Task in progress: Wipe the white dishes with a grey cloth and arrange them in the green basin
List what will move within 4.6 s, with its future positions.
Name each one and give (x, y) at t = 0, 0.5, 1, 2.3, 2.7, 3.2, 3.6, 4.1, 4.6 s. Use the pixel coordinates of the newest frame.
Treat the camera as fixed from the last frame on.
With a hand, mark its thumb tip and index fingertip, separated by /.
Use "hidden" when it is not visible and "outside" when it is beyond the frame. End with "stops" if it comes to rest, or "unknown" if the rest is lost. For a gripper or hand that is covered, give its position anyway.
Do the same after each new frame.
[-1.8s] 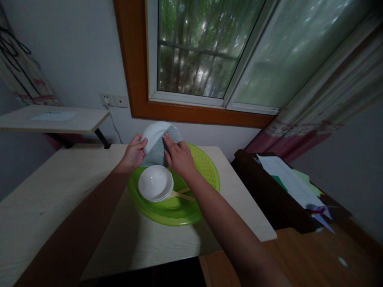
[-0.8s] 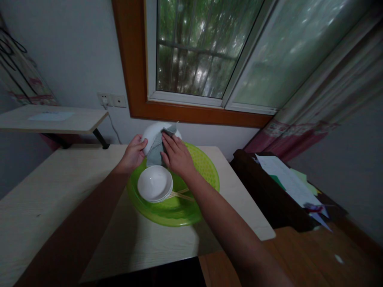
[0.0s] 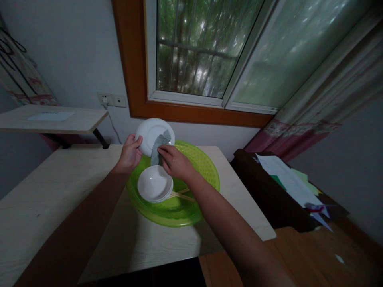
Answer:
white patterned plate: (155, 137) (160, 139) (155, 138) (153, 137) (157, 139) (161, 143) (166, 146) (166, 153) (165, 156)
grey cloth: (160, 147) (163, 138) (165, 146) (165, 144) (173, 153) (176, 156) (180, 152) (180, 153) (172, 157)
left hand: (143, 135)/(140, 136) (149, 139)/(145, 138) (144, 136)/(140, 137) (137, 134)/(135, 138) (138, 136)/(137, 139) (145, 139)/(144, 139) (158, 148)/(153, 139) (162, 158)/(160, 147) (166, 160)/(167, 150)
right hand: (163, 160)/(156, 150) (161, 155)/(160, 140) (165, 156)/(161, 152) (166, 157)/(161, 153) (177, 146)/(176, 142) (178, 143)/(183, 140) (183, 142)/(186, 138) (179, 144)/(178, 143) (171, 148)/(170, 149)

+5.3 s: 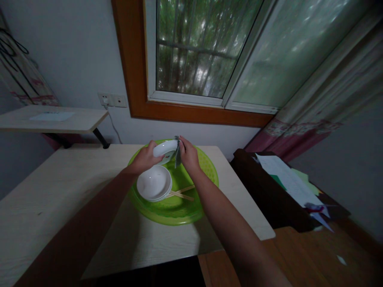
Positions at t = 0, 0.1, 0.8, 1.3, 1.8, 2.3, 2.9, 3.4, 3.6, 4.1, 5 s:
white patterned plate: (165, 151) (165, 149) (159, 147) (159, 144) (166, 146) (165, 154) stops
grey cloth: (178, 151) (176, 155) (166, 143) (170, 157) (177, 156) (177, 156) (168, 153) (177, 155) (165, 152) (178, 156) (177, 158)
left hand: (164, 157)/(157, 150) (163, 156)/(155, 148) (161, 152)/(151, 145) (155, 145)/(143, 140) (159, 150)/(151, 139) (163, 158)/(161, 147) (163, 157)/(160, 147) stops
right hand: (181, 142)/(177, 138) (180, 144)/(176, 139) (167, 152)/(163, 137) (169, 151)/(170, 145) (173, 149)/(183, 136) (172, 157)/(179, 138) (169, 153)/(163, 147) (176, 149)/(172, 145) (168, 154)/(161, 145) (177, 148)/(174, 148) (178, 149)/(176, 152)

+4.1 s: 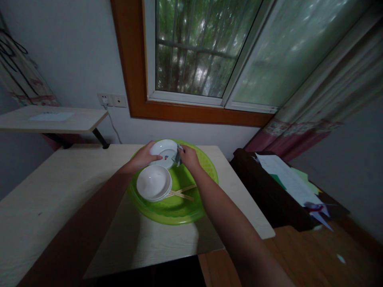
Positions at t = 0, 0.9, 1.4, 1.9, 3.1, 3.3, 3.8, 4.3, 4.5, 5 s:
white patterned plate: (163, 154) (163, 153) (159, 143) (164, 147) stops
grey cloth: (178, 155) (177, 158) (174, 159) (182, 150) (171, 152) (175, 152) (171, 151) (176, 149) (169, 146) (178, 152)
left hand: (163, 158)/(160, 148) (162, 156)/(157, 148) (155, 145)/(147, 139) (160, 151)/(152, 141) (159, 152)/(152, 146) stops
right hand: (177, 148)/(173, 148) (178, 149)/(176, 152) (168, 153)/(169, 153) (175, 148)/(179, 138) (173, 148)/(169, 145) (175, 148)/(171, 148) (174, 147)/(169, 142) (178, 146)/(174, 139) (172, 148)/(165, 140) (180, 146)/(176, 141)

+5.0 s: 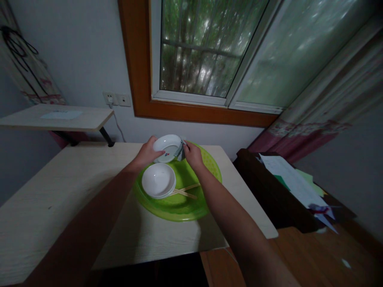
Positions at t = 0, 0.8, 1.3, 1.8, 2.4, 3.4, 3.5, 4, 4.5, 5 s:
white patterned plate: (167, 148) (166, 146) (163, 145) (162, 143) (160, 141) stops
grey cloth: (181, 151) (180, 152) (173, 139) (177, 151) (178, 151) (169, 147) (166, 147) (168, 143) (165, 146) (178, 150)
left hand: (164, 152)/(158, 145) (163, 150)/(157, 144) (162, 148)/(156, 141) (161, 145)/(152, 139) (157, 141)/(147, 136) (153, 136)/(147, 136) stops
right hand: (184, 145)/(180, 140) (183, 146)/(179, 143) (175, 144)/(170, 136) (180, 145)/(176, 139) (178, 152)/(172, 148) (170, 157)/(162, 154) (167, 158)/(158, 155) (168, 157)/(165, 155) (163, 160)/(155, 155) (179, 155)/(173, 152)

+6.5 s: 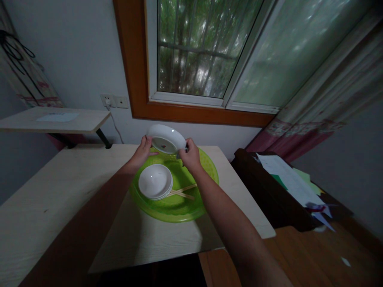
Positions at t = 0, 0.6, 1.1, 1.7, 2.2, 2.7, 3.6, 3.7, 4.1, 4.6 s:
white patterned plate: (166, 140) (159, 145) (160, 148) (159, 145) (163, 148) (158, 145) (162, 148) (161, 147) (160, 145) (163, 147)
grey cloth: (181, 155) (174, 150) (179, 144) (158, 149) (158, 151) (172, 147) (160, 145) (168, 141) (161, 156) (155, 150)
left hand: (152, 137)/(153, 135) (148, 144)/(148, 136) (148, 137)/(149, 136) (144, 133)/(147, 132) (156, 140)/(160, 135) (145, 135)/(149, 129) (152, 138)/(156, 132) (150, 137)/(154, 131) (148, 136)/(151, 130) (154, 139)/(158, 133)
right hand: (182, 150)/(182, 148) (177, 154)/(172, 153) (183, 144)/(184, 139) (155, 165)/(152, 159) (153, 165)/(150, 153) (166, 151)/(168, 149) (160, 154)/(159, 140) (165, 150)/(165, 139) (160, 157)/(161, 160) (158, 154)/(156, 142)

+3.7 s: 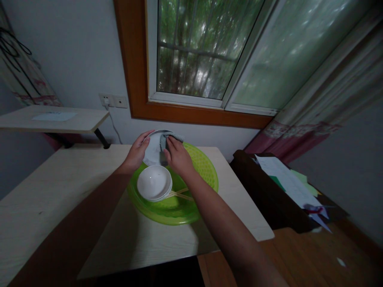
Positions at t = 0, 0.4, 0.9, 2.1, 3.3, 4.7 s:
white patterned plate: (160, 147) (159, 146) (162, 148) (159, 148) (153, 146) (154, 156)
grey cloth: (168, 142) (161, 157) (154, 151) (165, 147) (187, 183) (187, 183)
stack of white bowls: (154, 183) (154, 183) (154, 183) (154, 183) (154, 183) (166, 162)
left hand: (149, 138)/(153, 131) (147, 137)/(150, 131) (153, 139)/(157, 134) (150, 138)/(154, 132) (141, 135)/(143, 130) (155, 142)/(159, 141)
right hand: (164, 151)/(165, 140) (159, 158)/(160, 161) (157, 155)/(155, 142) (167, 150)/(165, 142) (162, 179)/(160, 176) (174, 167)/(167, 155)

